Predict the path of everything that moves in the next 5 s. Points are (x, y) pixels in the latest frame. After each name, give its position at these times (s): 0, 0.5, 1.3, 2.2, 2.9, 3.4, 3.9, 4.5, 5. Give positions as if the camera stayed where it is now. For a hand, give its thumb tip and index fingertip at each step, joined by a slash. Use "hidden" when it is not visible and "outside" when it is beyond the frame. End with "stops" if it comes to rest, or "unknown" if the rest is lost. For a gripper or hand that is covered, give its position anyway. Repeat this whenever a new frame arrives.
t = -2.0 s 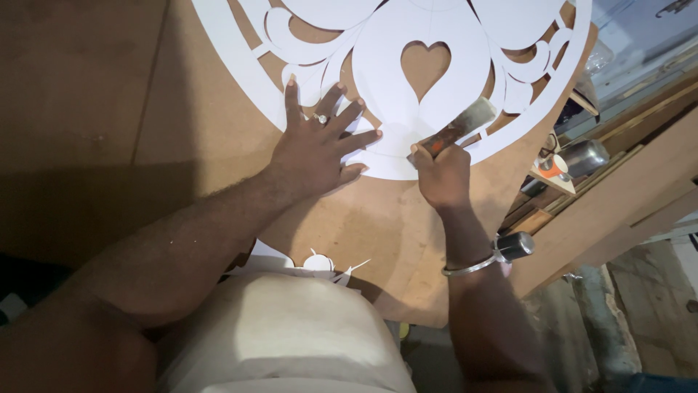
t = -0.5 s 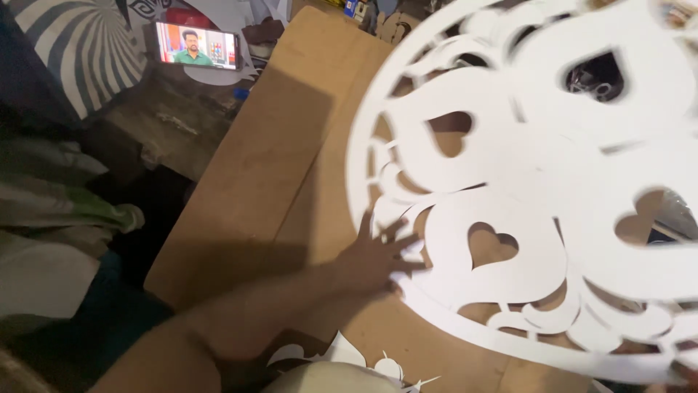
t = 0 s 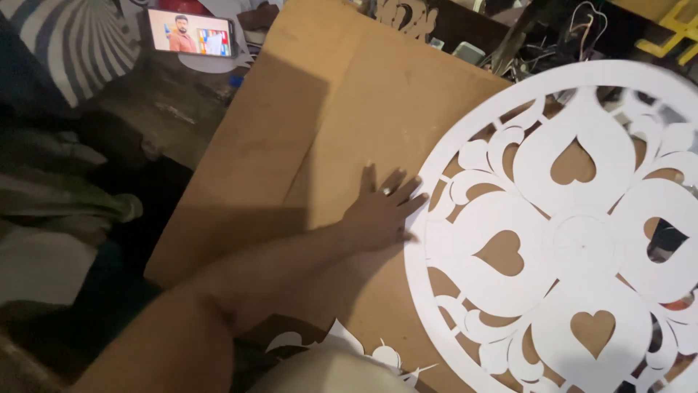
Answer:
flat metal knife with orange mark: hidden hidden (510, 275) (503, 265) (496, 268) (492, 273) (489, 279) (483, 283) (527, 316)
left hand: (414, 238)/(425, 194) (422, 274)/(436, 219) (425, 290)/(448, 237) (424, 292)/(446, 238) stops

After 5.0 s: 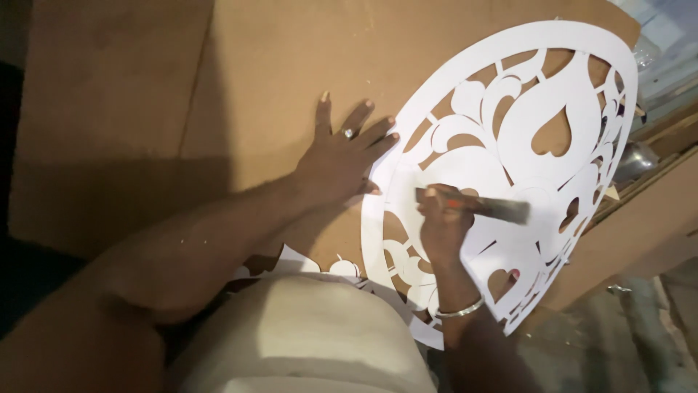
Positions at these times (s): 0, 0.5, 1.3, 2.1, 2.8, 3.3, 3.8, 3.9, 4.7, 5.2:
round white paper stencil: (526, 196) (524, 211) (524, 210) (538, 220) (526, 215) (526, 215) (526, 215) (526, 215) (517, 219) (507, 222)
flat metal knife with orange mark: (473, 204) (469, 227) (468, 224) (458, 217) (449, 203) (447, 212) (448, 213) (448, 212) (451, 218) (445, 222)
small white paper cutout scrap: hidden hidden (403, 187) hidden hidden (395, 196) (332, 275) (332, 275) (329, 279) (327, 282)
left hand: (375, 196)/(394, 137) (393, 187)/(386, 145) (394, 179)/(402, 167) (392, 161)/(415, 120) (375, 174)/(386, 157) (366, 195)/(367, 184) (318, 265)/(329, 257) (319, 253)/(326, 247) (339, 234)/(341, 234) (343, 214)/(343, 216)
right hand: (429, 193)/(426, 191) (434, 207)/(434, 200) (434, 205)/(432, 196) (423, 197)/(421, 186) (415, 187)/(412, 177) (411, 193)/(409, 183) (413, 196)/(412, 186) (414, 196)/(414, 186) (419, 200)/(413, 191) (414, 204)/(408, 194)

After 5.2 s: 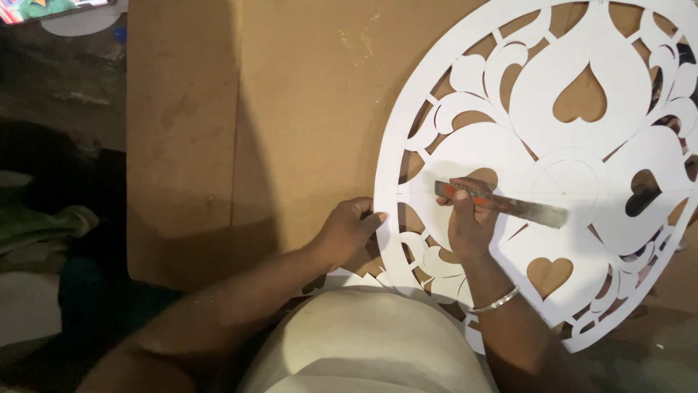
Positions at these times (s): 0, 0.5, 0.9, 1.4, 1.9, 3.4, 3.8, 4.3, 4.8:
round white paper stencil: (565, 191) (556, 192) (554, 189) (552, 188) (546, 152) stops
flat metal knife with orange mark: (502, 204) (533, 280) (511, 298) (505, 297) (521, 288) (448, 161) stops
left hand: (386, 215)/(389, 218) (378, 211)/(373, 195) (379, 214)/(367, 191) (378, 213)/(367, 191) (381, 176)/(384, 150) (396, 159)/(407, 111) (398, 160)/(413, 116) (402, 162)/(413, 118) (403, 162)/(414, 118)
right hand: (461, 192)/(454, 183) (489, 262)/(482, 250) (469, 272)/(465, 260) (464, 269)/(461, 258) (478, 259)/(474, 250) (404, 165)/(402, 164) stops

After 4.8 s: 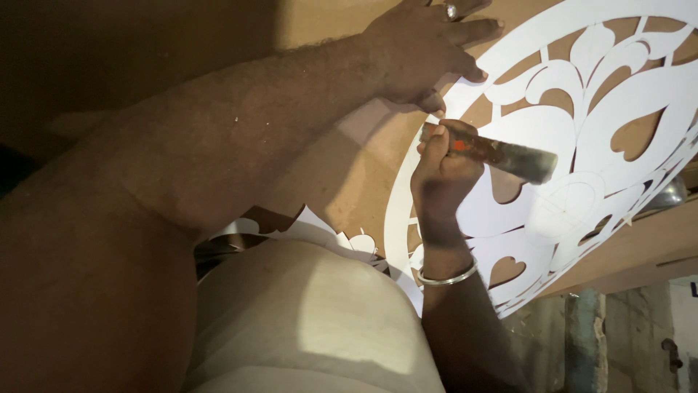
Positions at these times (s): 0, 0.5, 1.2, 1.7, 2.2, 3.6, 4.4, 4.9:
flat metal knife with orange mark: (490, 151) (488, 139) (486, 141) (484, 142) (479, 145) (468, 177) (481, 145) (485, 142)
right hand: (442, 128)/(436, 123) (439, 123)/(430, 121) (435, 127)/(427, 125) (435, 130)/(427, 126) (431, 135)/(423, 131) (421, 156)/(421, 151) (433, 126)/(428, 123) (437, 125)/(430, 123)

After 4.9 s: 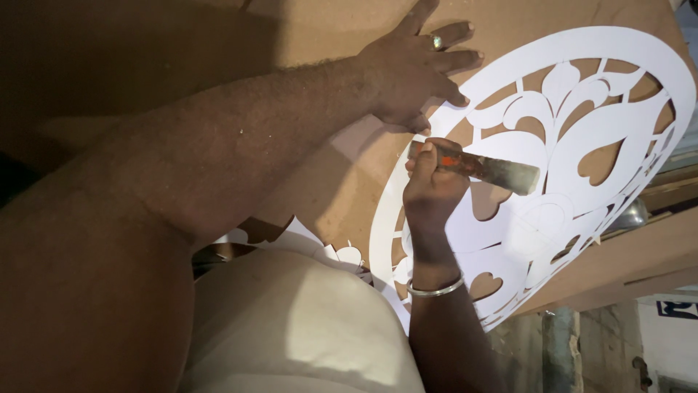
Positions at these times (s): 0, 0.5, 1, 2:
right hand: (429, 147)/(423, 144) (428, 142)/(420, 142) (423, 145)/(415, 145) (418, 155)/(410, 155)

